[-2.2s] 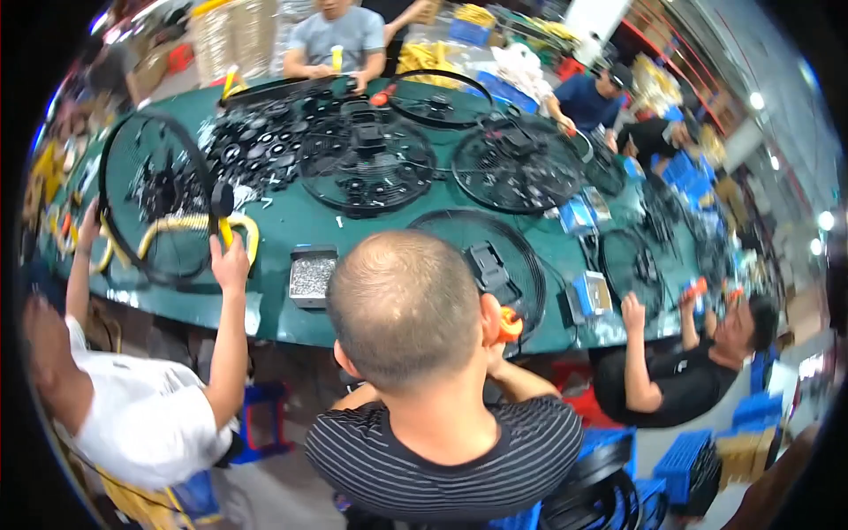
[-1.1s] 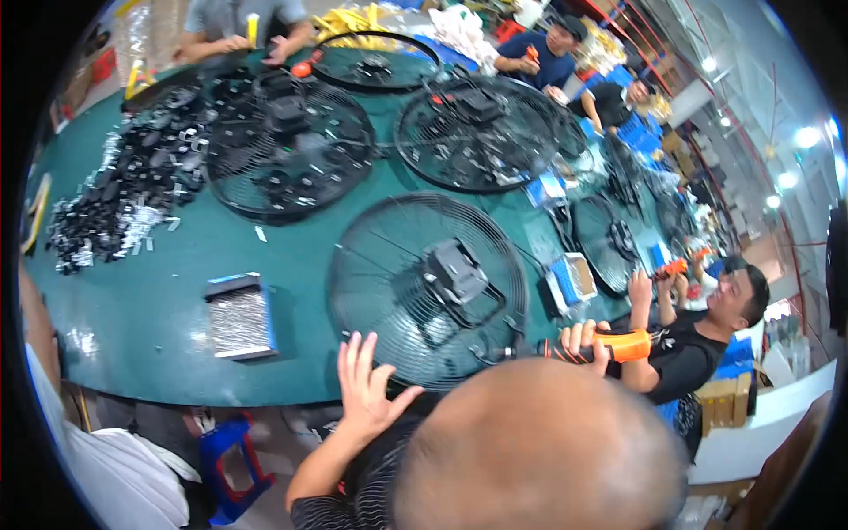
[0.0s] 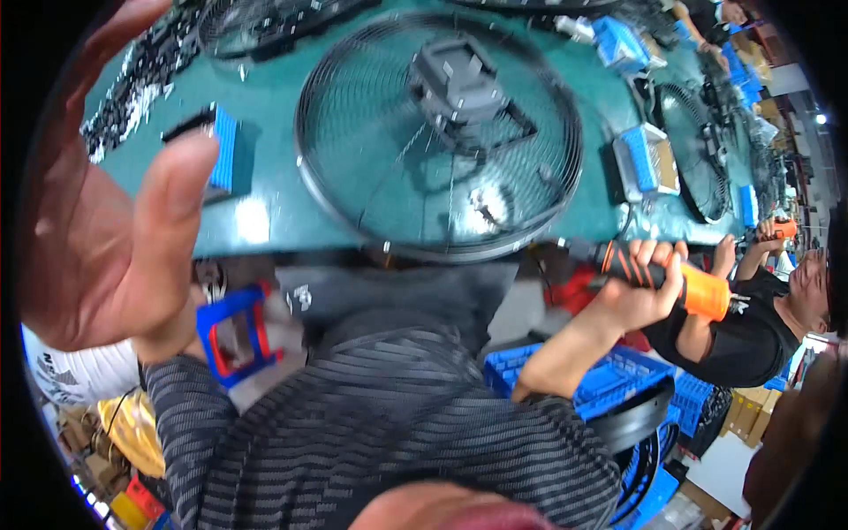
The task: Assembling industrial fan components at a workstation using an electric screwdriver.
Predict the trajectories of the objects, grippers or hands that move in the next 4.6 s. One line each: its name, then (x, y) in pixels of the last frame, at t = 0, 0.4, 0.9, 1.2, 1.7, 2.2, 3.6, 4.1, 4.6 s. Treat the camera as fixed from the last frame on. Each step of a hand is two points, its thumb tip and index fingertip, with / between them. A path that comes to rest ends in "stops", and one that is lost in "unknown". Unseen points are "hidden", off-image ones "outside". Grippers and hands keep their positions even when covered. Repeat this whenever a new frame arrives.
black fan grille with motor housing: (440, 132) (440, 132) (445, 127) outside outside (216, 22) hidden hidden (77, 191)
orange and black electric screwdriver: (656, 276) (679, 268) (626, 243) (654, 238) (643, 246) (617, 206) (573, 149) (614, 156) (632, 139)
right hand: (678, 261)/(681, 241) (673, 247)/(677, 233) (623, 203)/(611, 191) (623, 197)/(610, 187) (622, 208)/(612, 196) (631, 212)/(619, 202) (523, 133)/(552, 141) (574, 172)/(597, 177) (580, 153)/(605, 160)

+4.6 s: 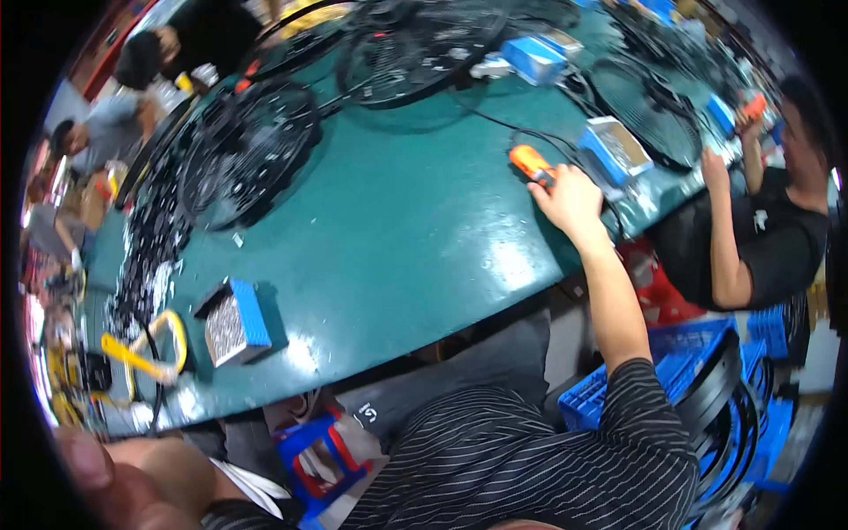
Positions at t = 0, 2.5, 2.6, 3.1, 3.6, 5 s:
orange and black electric screwdriver: (546, 176) (536, 192) stops
black fan rim ring: hidden (549, 150) (475, 208) (405, 279) (394, 294) (361, 262)
left hand: (120, 438)/outside (345, 370)/(314, 352) (332, 384)/(301, 368) (284, 391)/(273, 377) (282, 358)/(275, 347) (286, 428)/(236, 338)
right hand: (533, 185)/(558, 175) (806, 211)/(785, 192) (725, 180)/(702, 192) (551, 186)/(540, 187) (572, 202)/(547, 206) (535, 328)/(512, 325)

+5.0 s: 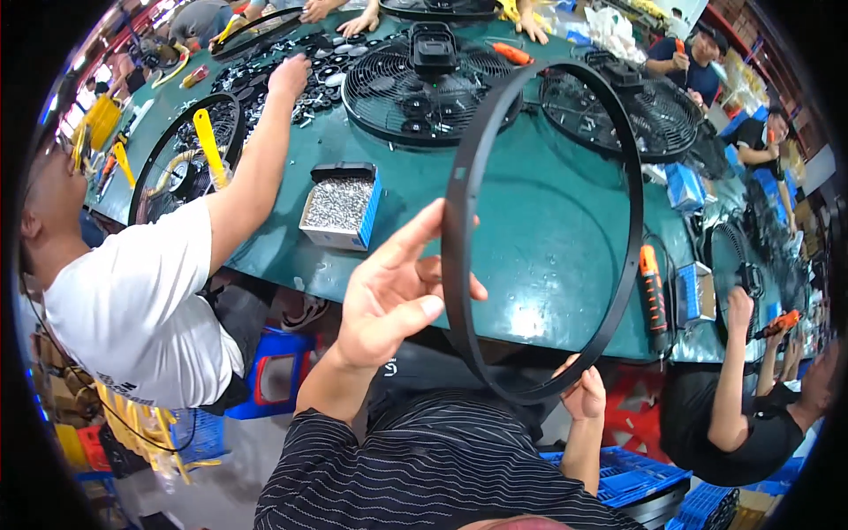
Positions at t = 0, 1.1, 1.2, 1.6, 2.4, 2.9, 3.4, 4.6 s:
black fan rim ring: (546, 232) (583, 209) (585, 212) (598, 206) (530, 193) (526, 207) (565, 305) (520, 265)
left hand: (439, 304)/(440, 199) (430, 210)/(440, 182) (434, 208)/(441, 182) (426, 191)/(453, 191) (346, 172)/(384, 168) (421, 264)/(435, 256) (455, 292)/(468, 238) (436, 288)/(419, 290)
right hand: (589, 374)/(570, 361) (629, 353)/(651, 316) (639, 348)/(659, 313) (739, 266)/(728, 247) (718, 227)/(736, 213) (635, 277)/(636, 269) (645, 216)/(639, 225) (618, 83)/(641, 55)

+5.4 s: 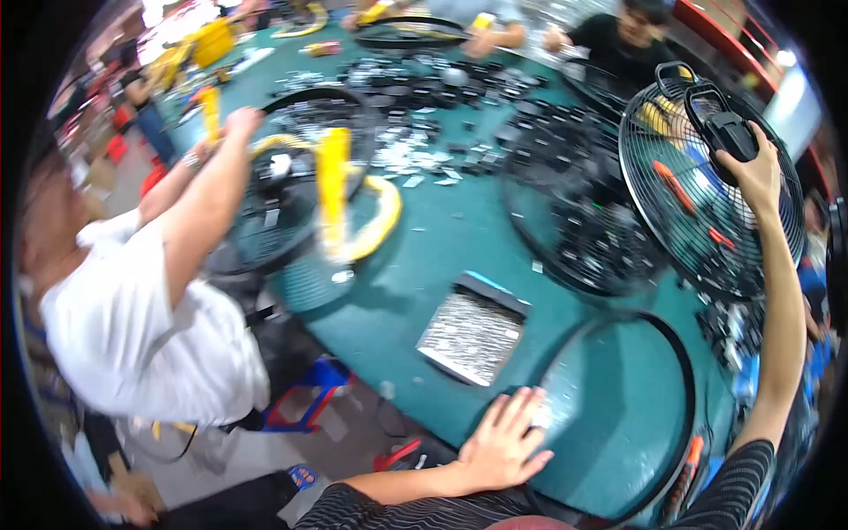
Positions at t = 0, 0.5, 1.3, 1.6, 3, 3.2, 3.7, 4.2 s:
black fan grille with motor housing: (709, 185) (522, 143) (516, 138) stops
black fan grille with motor housing: hidden hidden (793, 337) hidden (810, 283) hidden (753, 497) hidden
left hand: (549, 453)/(537, 431) (555, 454)/(551, 415) (540, 448)/(540, 412) (532, 454)/(528, 418) (535, 445)/(537, 412) (550, 438)/(557, 398) unknown
right hand: (725, 155)/(748, 125) (514, 114)/(541, 76) (734, 349)/(753, 334) (777, 317)/(789, 312) unknown

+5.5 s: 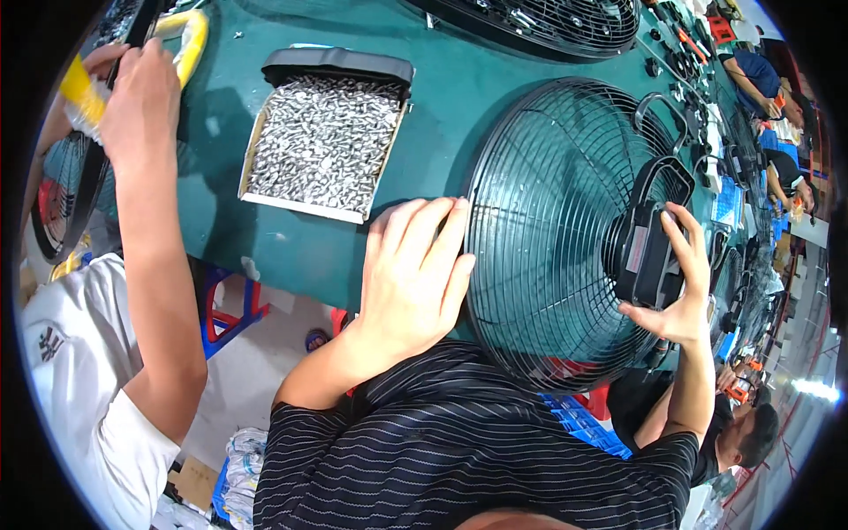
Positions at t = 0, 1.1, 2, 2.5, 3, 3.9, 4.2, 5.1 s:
black fan rim ring: (563, 232) (559, 228) (572, 235) (569, 220) (570, 222) (561, 233) (533, 218) (571, 226)
black fan grille with motor housing: (583, 236) (580, 228) (584, 236) (578, 221) (577, 222) (552, 222) (523, 207) (581, 224)
left hand: (460, 261)/(462, 207) (455, 271)/(462, 214) (457, 249)/(458, 203) (476, 217)/(453, 159) (483, 201)/(459, 145) (355, 115)/(377, 75) (295, 95)/(306, 51) (341, 147)/(338, 57)
right hand: (630, 306)/(667, 216) (633, 313)/(667, 221) (689, 301)/(694, 281) (666, 307)/(667, 281) (666, 306)/(673, 278) (659, 354)/(657, 308) (612, 363)/(659, 320) (656, 333)/(685, 320)

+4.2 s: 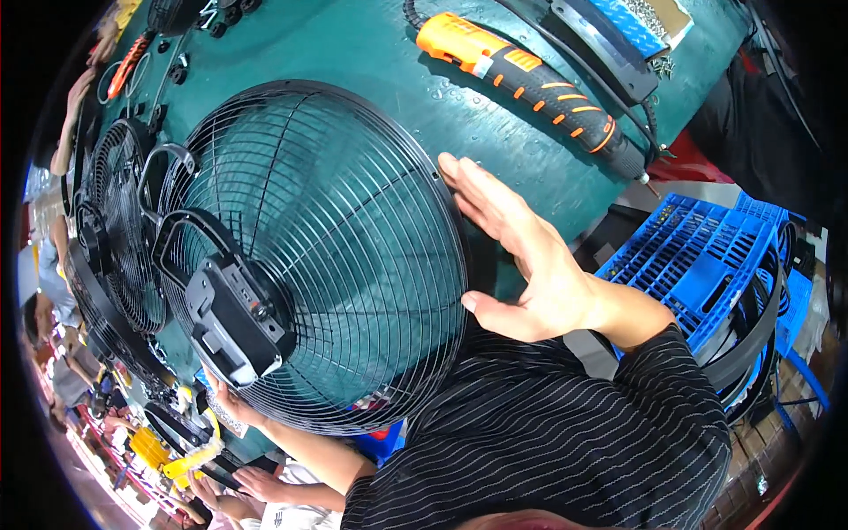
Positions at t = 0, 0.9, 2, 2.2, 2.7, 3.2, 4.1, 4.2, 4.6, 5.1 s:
orange and black electric screwdriver: (537, 89) (537, 89) (456, 31) (466, 34) (518, 84) stops
black fan rim ring: (315, 257) (296, 263) stops
black fan grille with motor housing: (305, 262) (285, 267) stops
left hand: (217, 386)/(203, 361) (223, 409)/(195, 397) (196, 371)/(197, 371) (200, 371)/(199, 369) (205, 382)/(202, 379) (214, 410)/(209, 407) (226, 404)/(222, 404) (226, 405)/(222, 406) (216, 402)/(211, 401) (214, 411)/(209, 412)
right hand: (480, 295)/(469, 163) (545, 134)/(543, 60) (437, 48)/(446, 11) (447, 53)/(458, 17) (646, 182)/(634, 208) (449, 182)/(452, 177) (315, 275)/(308, 268) (324, 268)/(318, 260) (382, 221)/(375, 209) (517, 283)/(517, 267)

